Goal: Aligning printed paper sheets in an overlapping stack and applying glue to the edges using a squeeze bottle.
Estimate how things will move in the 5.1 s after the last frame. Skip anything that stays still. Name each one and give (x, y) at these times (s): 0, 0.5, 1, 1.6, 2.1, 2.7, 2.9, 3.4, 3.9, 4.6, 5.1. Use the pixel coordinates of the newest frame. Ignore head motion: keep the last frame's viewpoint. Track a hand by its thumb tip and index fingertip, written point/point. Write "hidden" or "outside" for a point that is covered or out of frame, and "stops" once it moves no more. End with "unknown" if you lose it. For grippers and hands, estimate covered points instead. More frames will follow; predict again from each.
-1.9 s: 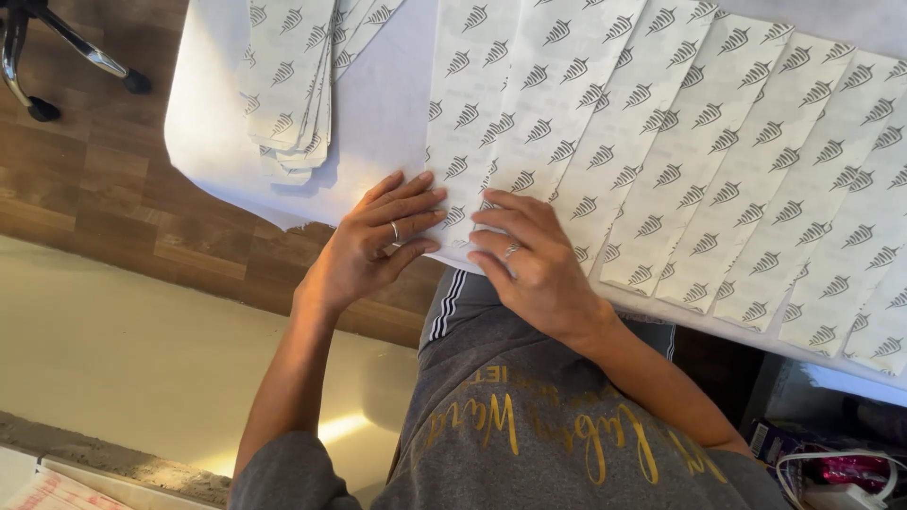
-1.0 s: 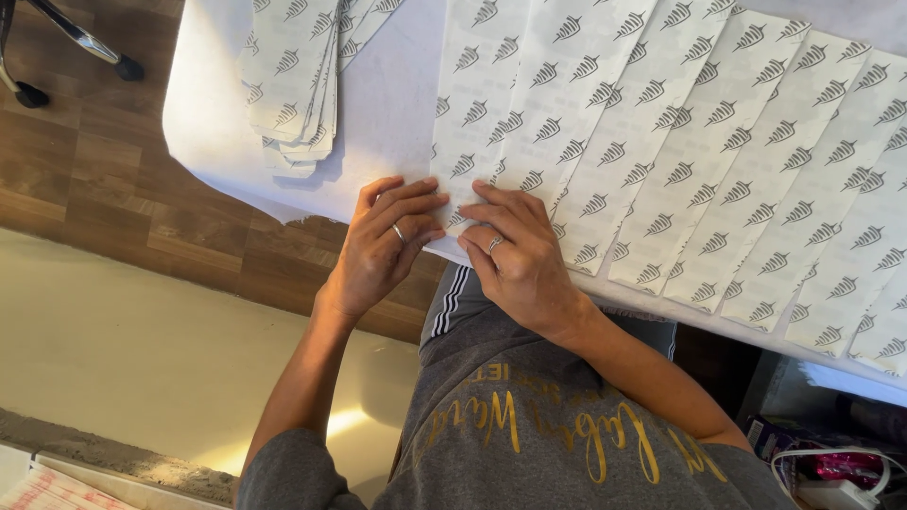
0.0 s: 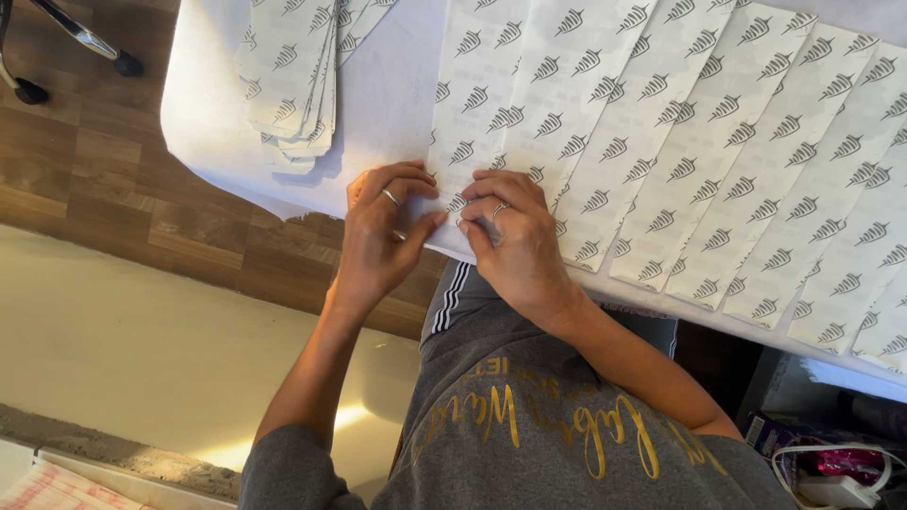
stack of printed paper sheets: (292, 76) (292, 76) (292, 76) (292, 76) (292, 76) (292, 76) (292, 76) (292, 76) (292, 76) (292, 76) (285, 24)
leaf-printed paper sheet: hidden hidden hidden outside (406, 44) (407, 91) (405, 87) (404, 90) (402, 94) (403, 94) (405, 77)
left hand: (444, 212)/(435, 199) (457, 218)/(474, 177) (465, 220)/(480, 180) (293, 70)/(274, 37) (416, 125)/(377, 106) (387, 216)/(389, 183) (386, 217)/(387, 189) (381, 224)/(377, 205) (383, 210)/(374, 207) (357, 198)/(381, 173) (347, 49)/(254, 26)
right hand: (463, 216)/(466, 217) (557, 203)/(547, 175) (512, 237)/(517, 193) (472, 236)/(464, 197) (470, 237)/(462, 200) (439, 232)/(438, 194) (398, 224)/(397, 195) (383, 226)/(390, 205) (386, 214)/(394, 209) (398, 210)/(386, 189) (407, 188)/(398, 152)

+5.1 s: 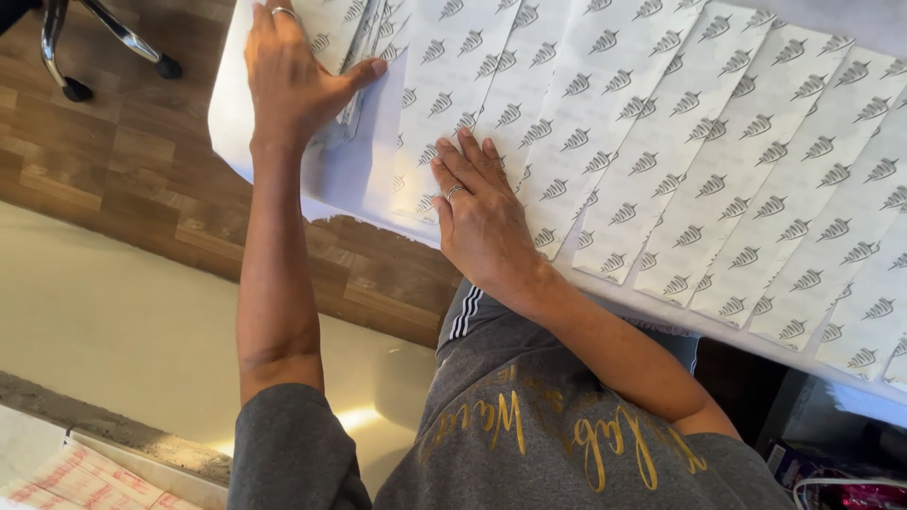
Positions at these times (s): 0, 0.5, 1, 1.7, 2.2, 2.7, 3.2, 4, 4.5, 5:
stack of printed paper sheets: (336, 35) (350, 28) (356, 26) (307, 35) (350, 38) (300, 36) (297, 71) stops
leaf-printed paper sheet: hidden hidden hidden hidden hidden hidden (302, 27) (381, 78) (374, 85) (371, 88)
left hand: (389, 60)/(304, 36) (379, 86)/(301, 16) (380, 78)/(332, 0) (321, 83)/(272, 1) (382, 76)/(315, 22) (332, 78)/(263, 16) (329, 71)/(304, 46) (396, 129)/(369, 128) (354, 207)/(358, 173) (341, 203)/(335, 186)
right hand: (438, 194)/(433, 159) (442, 186)/(436, 153) (432, 191)/(434, 151) (432, 184)/(431, 147) (427, 184)/(427, 145) (428, 184)/(428, 147) (429, 184)/(427, 147) (426, 187)/(426, 148) (357, 204)/(354, 173) (353, 207)/(358, 193)

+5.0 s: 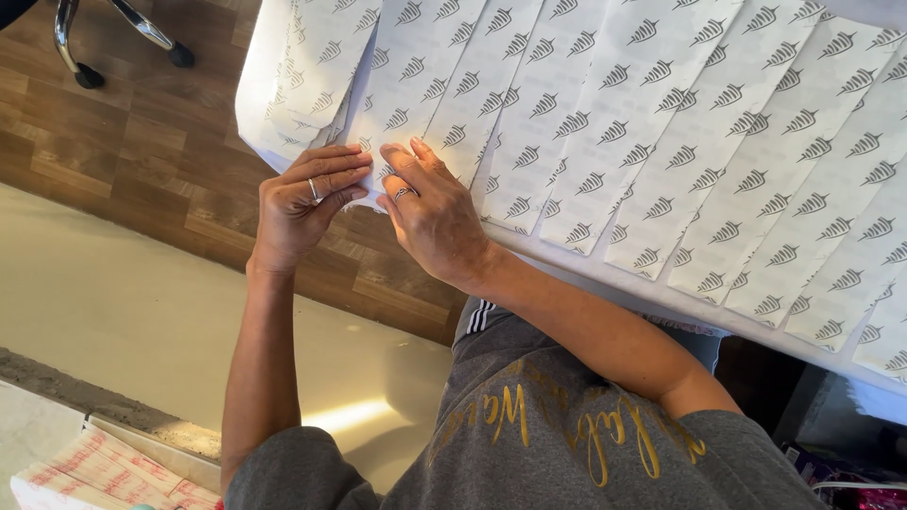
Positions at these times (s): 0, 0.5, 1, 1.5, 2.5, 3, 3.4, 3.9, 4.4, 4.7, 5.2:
leaf-printed paper sheet: (414, 71) (413, 70) (412, 70) (413, 71) (558, 61) (842, 121) stops
left hand: (374, 190)/(369, 172) (372, 183)/(368, 169) (370, 168)/(361, 170) (378, 169)/(365, 164) (424, 173)/(438, 168) (613, 229)/(619, 226) outside outside (900, 373)/outside (886, 374)/outside outside
right hand: (383, 196)/(389, 181) (382, 191)/(387, 186) (384, 182)/(391, 183) (394, 179)/(392, 178) (466, 215)/(458, 211) outside outside outside outside outside outside

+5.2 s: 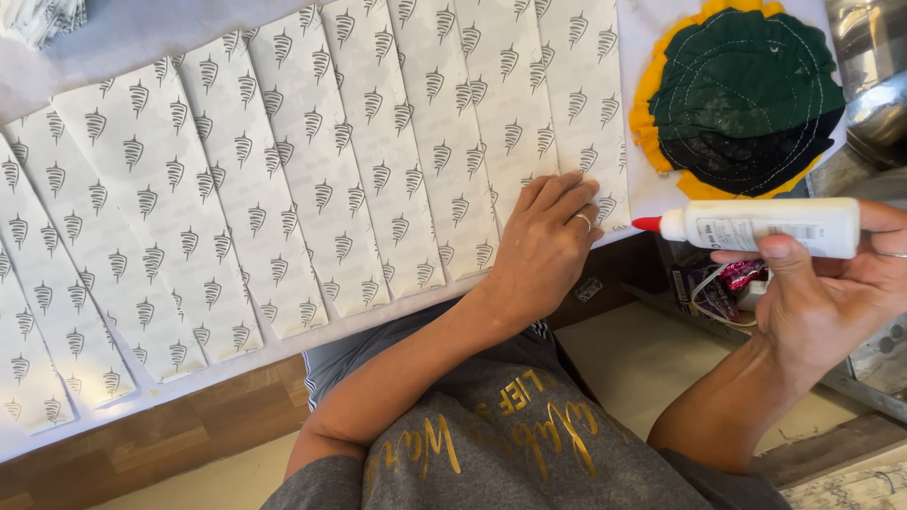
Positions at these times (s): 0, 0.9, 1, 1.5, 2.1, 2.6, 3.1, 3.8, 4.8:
white glue bottle with red tip: (758, 227) (707, 221) (739, 217) (661, 241) (648, 244) (606, 250) (634, 249) (528, 273) (593, 254)
left hand: (599, 224)/(592, 211) (559, 225)/(589, 207) (564, 220)/(590, 206) (536, 248)/(537, 233) (542, 261)/(536, 234) (504, 243)/(537, 233) (459, 246)/(470, 244) (475, 288)/(469, 254) (442, 269)/(471, 249)
right hand: (777, 226)/(827, 208) (725, 221)/(756, 208) (761, 214)/(800, 201) (679, 251)/(714, 226) (660, 250)/(701, 227) (617, 259)/(656, 232) (661, 255)/(701, 221) (548, 276)/(585, 236) (620, 254)/(663, 228)

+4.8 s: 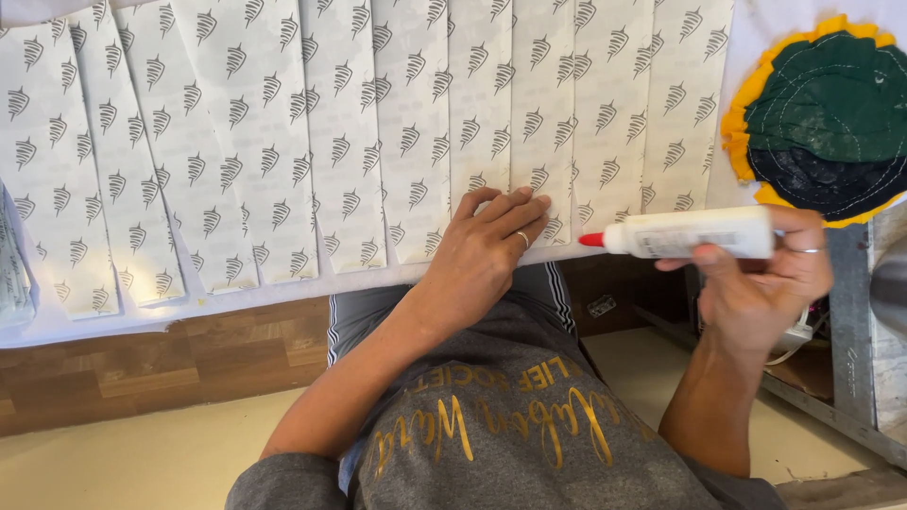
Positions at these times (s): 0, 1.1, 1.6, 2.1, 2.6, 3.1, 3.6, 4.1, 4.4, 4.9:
white glue bottle with red tip: (686, 234) (722, 232) (715, 232) (569, 236) (600, 234) (551, 240) (538, 240) (522, 240) (500, 245) (523, 239)
left hand: (513, 232)/(547, 216) (567, 225)/(601, 214) (487, 213)/(487, 217) (479, 275)/(483, 233) (476, 248)/(478, 227) (454, 246)/(481, 227) (454, 238)/(480, 231) (410, 254)/(403, 250) (412, 275)/(408, 244) (410, 257)/(403, 247)
right hand: (703, 244)/(751, 226) (745, 238)/(786, 221) (739, 249)/(781, 221) (569, 253)/(612, 218) (609, 245)/(652, 222) (554, 254)/(589, 219) (543, 253)/(583, 219) (533, 255)/(571, 216) (501, 261)/(536, 224) (530, 253)/(569, 220)

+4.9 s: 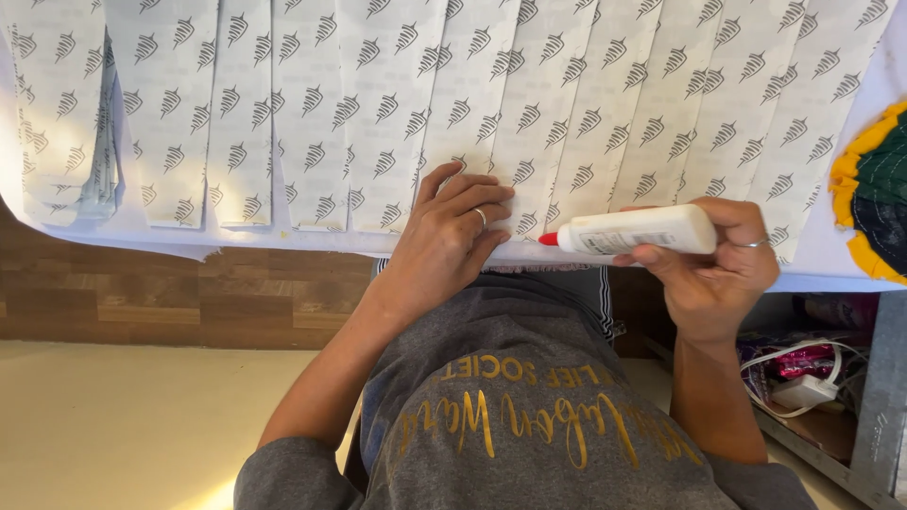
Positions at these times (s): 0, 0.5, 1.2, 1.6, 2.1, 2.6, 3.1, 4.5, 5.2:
white glue bottle with red tip: (633, 231) (582, 230) (561, 222) (495, 213) (530, 217) (567, 217) (456, 206) (473, 204) (315, 196)
left hand: (511, 228)/(507, 216) (495, 219)/(509, 217) (449, 228)/(443, 209) (449, 250)/(438, 213) (445, 223)/(446, 208) (418, 210)/(436, 206) (379, 240)/(370, 202) (313, 200)/(329, 183) (292, 249)/(292, 205)
right hand: (639, 245)/(686, 221) (588, 245)/(631, 210) (566, 236)/(610, 204) (504, 229)/(535, 192) (533, 233)/(570, 196) (574, 229)/(617, 201) (460, 222)/(488, 183) (475, 218)/(507, 177) (316, 210)/(334, 173)

